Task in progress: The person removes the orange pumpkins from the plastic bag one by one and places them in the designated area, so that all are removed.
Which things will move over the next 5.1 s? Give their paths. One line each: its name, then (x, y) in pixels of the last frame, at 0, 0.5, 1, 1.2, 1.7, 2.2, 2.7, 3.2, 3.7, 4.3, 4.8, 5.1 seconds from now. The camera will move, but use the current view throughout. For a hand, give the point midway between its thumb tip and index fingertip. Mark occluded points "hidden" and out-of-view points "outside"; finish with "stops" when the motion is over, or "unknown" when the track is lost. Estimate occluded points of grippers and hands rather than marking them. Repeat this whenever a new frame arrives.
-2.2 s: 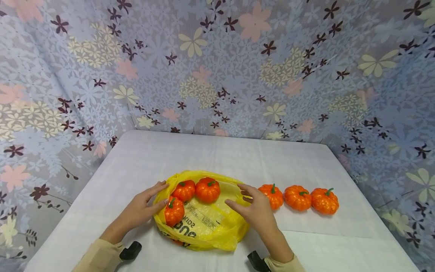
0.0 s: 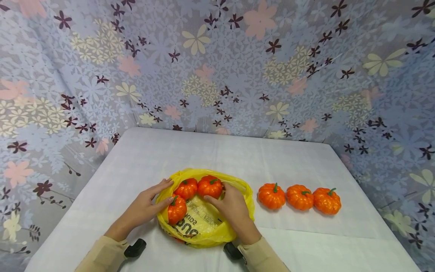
small orange pumpkin: (210, 188) (211, 189) (213, 187) (215, 187) (235, 185) (256, 188) (282, 199) (301, 213) (322, 228) (342, 235) stops
right hand: (217, 191) (218, 190) (223, 189) (225, 189) (244, 187) (266, 190) (293, 201) (311, 216) (333, 233) (355, 240) (353, 246) (359, 241)

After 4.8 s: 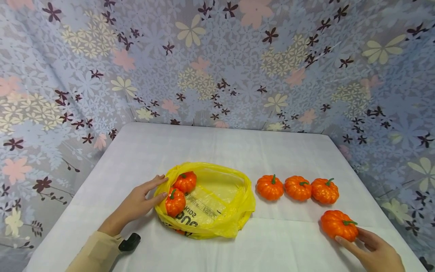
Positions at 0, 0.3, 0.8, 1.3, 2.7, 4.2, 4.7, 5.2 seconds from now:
right hand: (350, 235) (356, 231) (356, 196) (311, 183) (220, 185) (181, 201) (181, 202) (185, 202)

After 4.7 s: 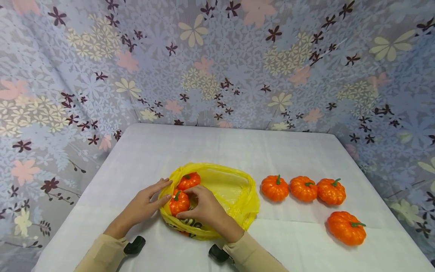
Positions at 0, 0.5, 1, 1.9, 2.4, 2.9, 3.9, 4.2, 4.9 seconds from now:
small orange pumpkin: (179, 203) (181, 204) (194, 195) (239, 191) (267, 195) (295, 208) (308, 215) stops
right hand: (185, 203) (189, 203) (204, 196) (250, 192) (276, 196) (304, 208) (316, 218) (316, 219) (319, 216)

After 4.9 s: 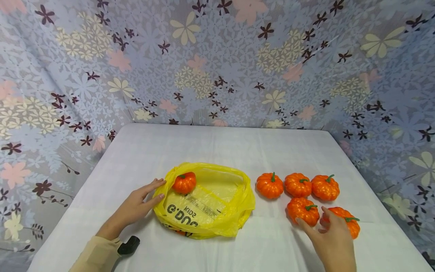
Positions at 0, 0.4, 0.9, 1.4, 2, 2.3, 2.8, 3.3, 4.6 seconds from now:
right hand: (313, 212) (309, 207) (302, 200) (288, 194) (264, 191) (254, 190) (240, 187) (224, 187) (198, 183)

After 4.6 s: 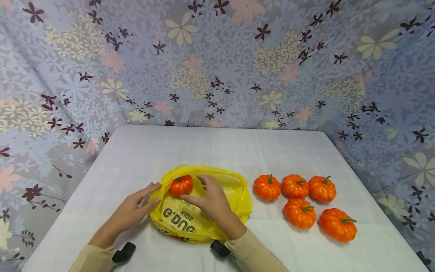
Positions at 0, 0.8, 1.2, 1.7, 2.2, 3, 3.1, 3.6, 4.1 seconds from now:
small orange pumpkin: (181, 186) (181, 186) (181, 186) (181, 188) (189, 189) (216, 189) (220, 189) (240, 193) (262, 202)
right hand: (195, 186) (188, 186) (187, 189) (189, 191) (198, 191) (226, 193) (230, 193) (251, 196) (271, 205)

